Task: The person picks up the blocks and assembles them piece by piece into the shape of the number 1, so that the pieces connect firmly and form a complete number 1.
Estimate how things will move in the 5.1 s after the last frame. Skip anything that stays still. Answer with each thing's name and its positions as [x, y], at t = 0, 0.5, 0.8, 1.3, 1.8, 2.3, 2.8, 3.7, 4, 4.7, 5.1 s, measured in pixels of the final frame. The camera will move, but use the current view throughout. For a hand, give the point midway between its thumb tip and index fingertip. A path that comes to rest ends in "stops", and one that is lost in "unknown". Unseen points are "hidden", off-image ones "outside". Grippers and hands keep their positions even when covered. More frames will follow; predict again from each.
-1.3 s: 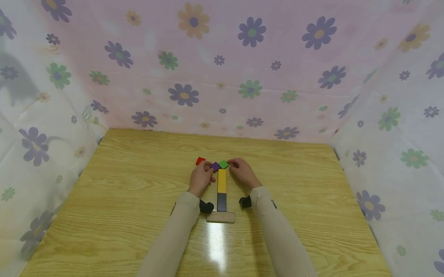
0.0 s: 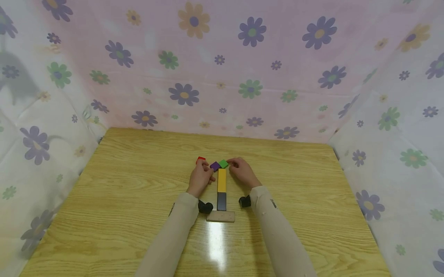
left hand: [215, 167] [217, 166] [217, 166] [217, 165] [215, 163] [216, 166] [216, 166] [216, 166] [216, 165] [213, 168] [205, 165]

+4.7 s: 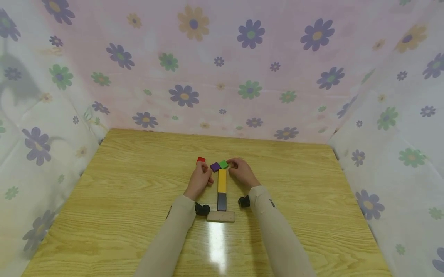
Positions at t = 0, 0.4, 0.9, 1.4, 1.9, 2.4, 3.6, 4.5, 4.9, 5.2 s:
red cube block: [201, 159] [201, 159] [201, 159] [201, 162] [202, 165] [203, 169] [207, 174] stops
left hand: [213, 168] [205, 166] [201, 163] [205, 162] [206, 165] [209, 168] [210, 173] stops

